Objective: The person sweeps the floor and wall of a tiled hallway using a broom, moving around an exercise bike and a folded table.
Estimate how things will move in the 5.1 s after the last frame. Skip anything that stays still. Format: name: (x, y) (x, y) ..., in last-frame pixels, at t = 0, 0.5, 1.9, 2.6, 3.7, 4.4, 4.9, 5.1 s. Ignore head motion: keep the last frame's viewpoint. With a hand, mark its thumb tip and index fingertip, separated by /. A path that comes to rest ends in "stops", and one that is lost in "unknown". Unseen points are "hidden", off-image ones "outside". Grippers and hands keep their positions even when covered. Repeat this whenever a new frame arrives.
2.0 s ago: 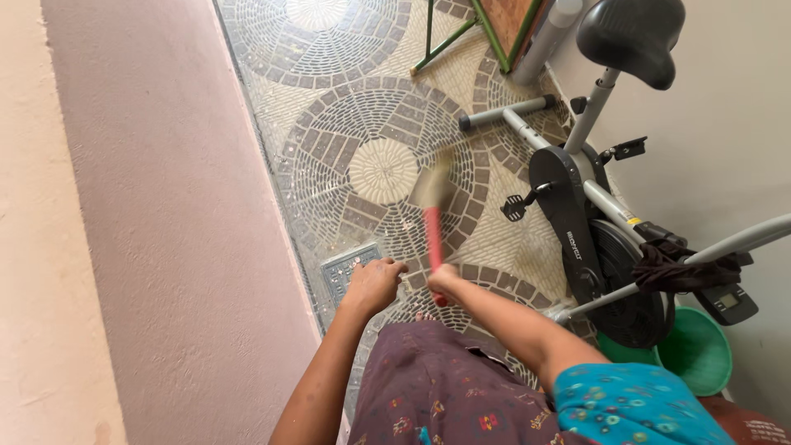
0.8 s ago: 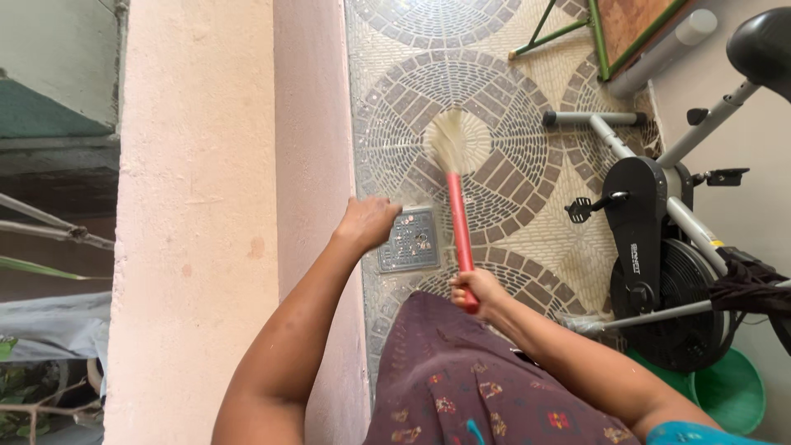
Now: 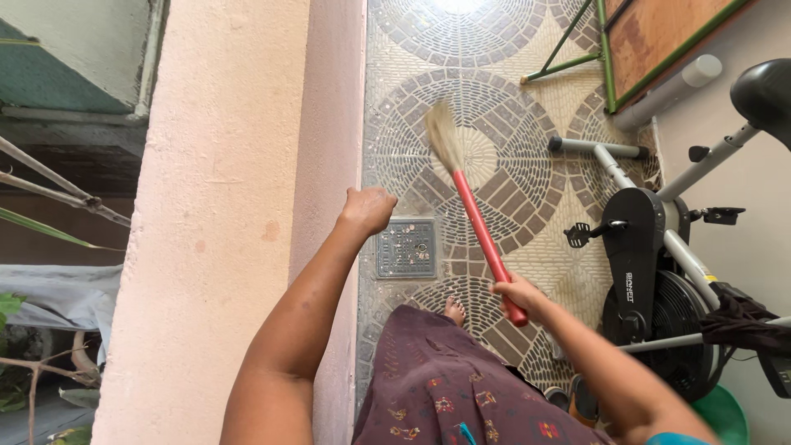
grass broom with red handle: (472, 208) (466, 339) (438, 139) (492, 214) (462, 99) (615, 66) (630, 66) (635, 64)
left hand: (377, 211)/(387, 210) (383, 214)/(391, 215) (361, 196)/(361, 198) (379, 215)/(379, 206) (403, 121)/(411, 122) (412, 61)/(417, 57) (552, 10)/(558, 9) (550, 11)/(554, 12)
right hand: (490, 290)/(493, 281) (546, 351)/(528, 346) (466, 161)/(468, 162) (550, 229)/(535, 225) (474, 112)/(470, 117) (597, 83)/(597, 85) (619, 116)/(628, 106) (615, 79)/(615, 84)

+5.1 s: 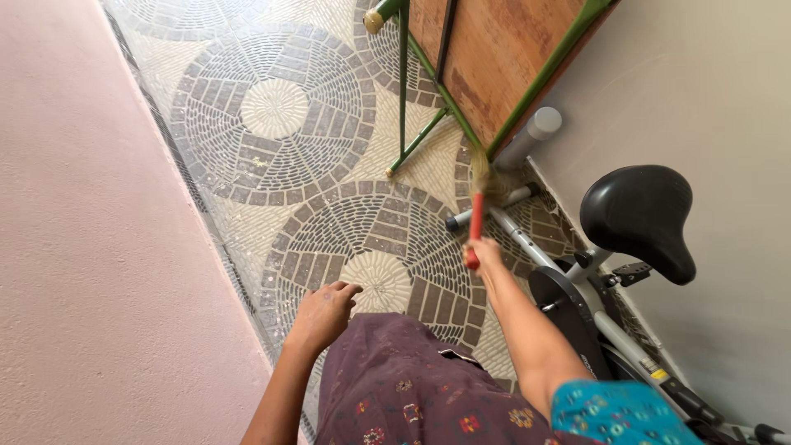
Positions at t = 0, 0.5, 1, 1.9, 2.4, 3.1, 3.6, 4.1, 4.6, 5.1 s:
grass broom with red handle: (477, 210) (455, 231) (332, 244) (302, 263) (273, 324) (274, 381) (207, 175) (272, 222) (205, 120) (248, 255)
left hand: (351, 303)/(357, 291) (297, 333)/(304, 318) (244, 350)/(262, 332) (202, 407)/(210, 405) (188, 379)/(199, 374) (181, 364)/(196, 356) (160, 238)/(167, 222) (177, 236)/(181, 228) (195, 204)/(196, 194) (171, 199)/(174, 184)
right hand: (466, 239)/(469, 235) (444, 268)/(452, 260) (369, 283)/(370, 277) (349, 320)/(349, 304) (294, 316)/(298, 313) (336, 383)/(332, 355) (275, 188)/(262, 175) (324, 184)/(319, 188) (275, 157)/(268, 143) (260, 205)/(264, 212)

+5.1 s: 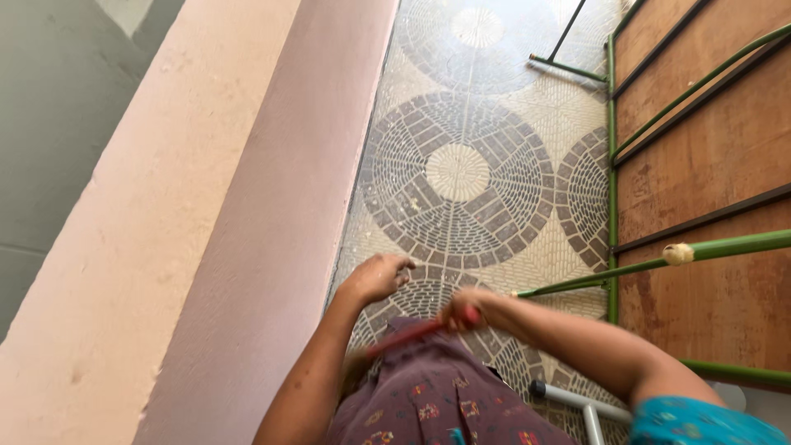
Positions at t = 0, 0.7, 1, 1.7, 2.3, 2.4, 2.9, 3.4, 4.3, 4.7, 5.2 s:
grass broom with red handle: (402, 337) (415, 308) (416, 321) (382, 357) (392, 179) (403, 143) (456, 299) (492, 191) (499, 235) (445, 306) (438, 202)
left hand: (408, 280)/(414, 266) (357, 299)/(364, 282) (371, 302)/(381, 285) (354, 299)/(361, 283) (342, 305)/(346, 288) (341, 304)/(346, 287) (363, 294)/(371, 280) (404, 284)/(415, 275) (364, 285)/(375, 290) (358, 262)/(367, 259) (349, 236)/(357, 237)
right hand: (443, 308)/(438, 310) (479, 362)/(477, 335) (464, 325)/(460, 332) (460, 372)/(450, 364) (437, 187)/(433, 177) (439, 181)/(444, 176) (552, 299)/(530, 289) (532, 280)/(546, 277) (503, 325)/(508, 321) (426, 334)/(430, 336) (422, 320)/(431, 298)

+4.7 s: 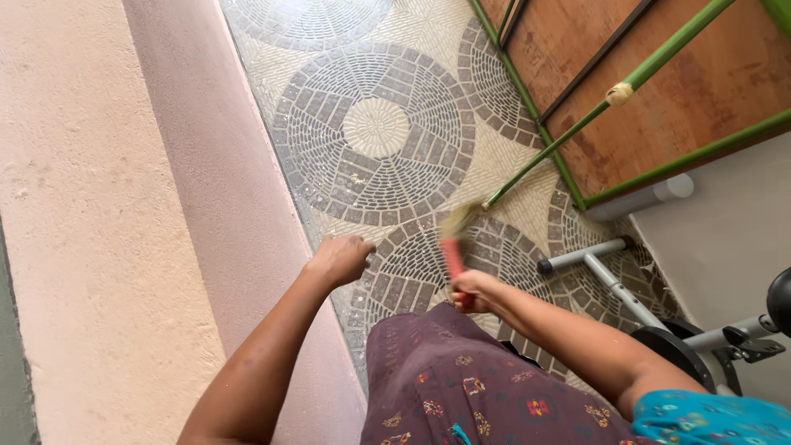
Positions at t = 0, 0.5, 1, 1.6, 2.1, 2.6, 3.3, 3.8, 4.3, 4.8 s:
grass broom with red handle: (452, 253) (402, 166) (493, 160) (484, 92) (487, 119) (397, 67) (302, 57) (364, 129) outside (336, 70)
left hand: (364, 263)/(369, 256) (341, 245)/(347, 242) (413, 224)/(413, 218) (403, 130)/(403, 122) (350, 88)/(350, 83) (309, 82)/(315, 78) (284, 80)/(287, 75) (277, 24)/(282, 17) outside outside
right hand: (451, 287)/(454, 286) (451, 279)/(443, 255) (454, 181)/(455, 183) (514, 148)/(516, 132) (468, 153)/(472, 155) (433, 116)/(431, 116) (354, 111)/(350, 102) (425, 88)/(406, 102) (335, 30)/(328, 24) (383, 36)/(378, 50)

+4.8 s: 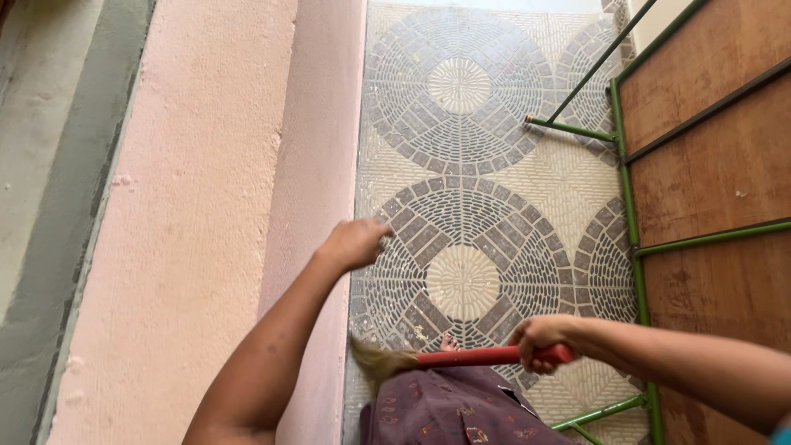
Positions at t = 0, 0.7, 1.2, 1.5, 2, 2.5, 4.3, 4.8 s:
grass broom with red handle: (451, 358) (405, 144) (443, 261) (427, 141) (486, 242) (419, 206) (431, 347) (398, 81)
left hand: (381, 249)/(390, 238) (364, 227)/(367, 234) (361, 232)/(361, 242) (356, 230)/(358, 236) (398, 238)/(401, 234) (367, 238)/(365, 240) (365, 231)/(366, 239) (361, 229)/(360, 236)
right hand: (526, 363)/(511, 355) (429, 228)/(447, 199) (490, 258)/(478, 266) (452, 195)/(452, 183) (449, 315)/(452, 320) (402, 231)/(402, 232) (499, 343)/(498, 343) (402, 174)/(417, 158)

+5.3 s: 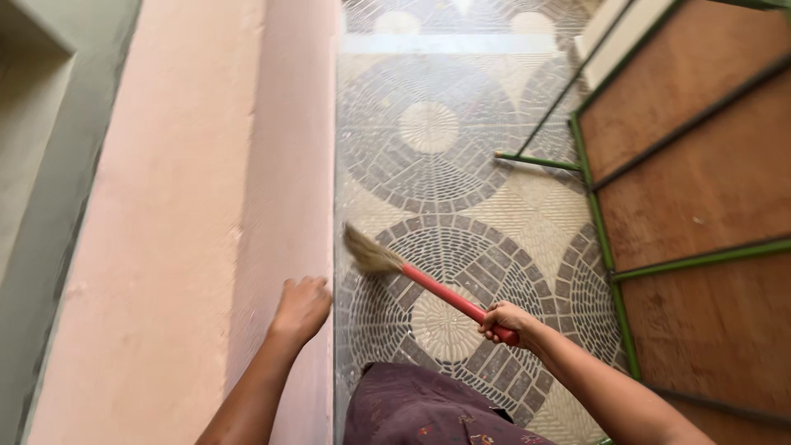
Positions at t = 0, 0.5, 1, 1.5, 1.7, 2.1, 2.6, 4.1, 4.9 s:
grass broom with red handle: (428, 283) (556, 319) (564, 318) (527, 263) (603, 346) (610, 234) (611, 222) (540, 190) (422, 73)
left hand: (322, 297)/(321, 306) (365, 291)/(372, 281) (406, 265)/(411, 256) (386, 251)/(392, 244) (395, 229)/(402, 224) (465, 199)/(469, 198) (476, 178)/(481, 177) (441, 156)/(448, 155) (442, 133)/(440, 135)
right hand: (482, 327)/(478, 319) (566, 440)/(582, 402) (530, 334)/(532, 337) (520, 340)/(529, 327) (573, 346)/(577, 347) (585, 240)/(586, 243) (574, 238)/(578, 235) (542, 253)/(550, 245) (443, 124)/(441, 132)

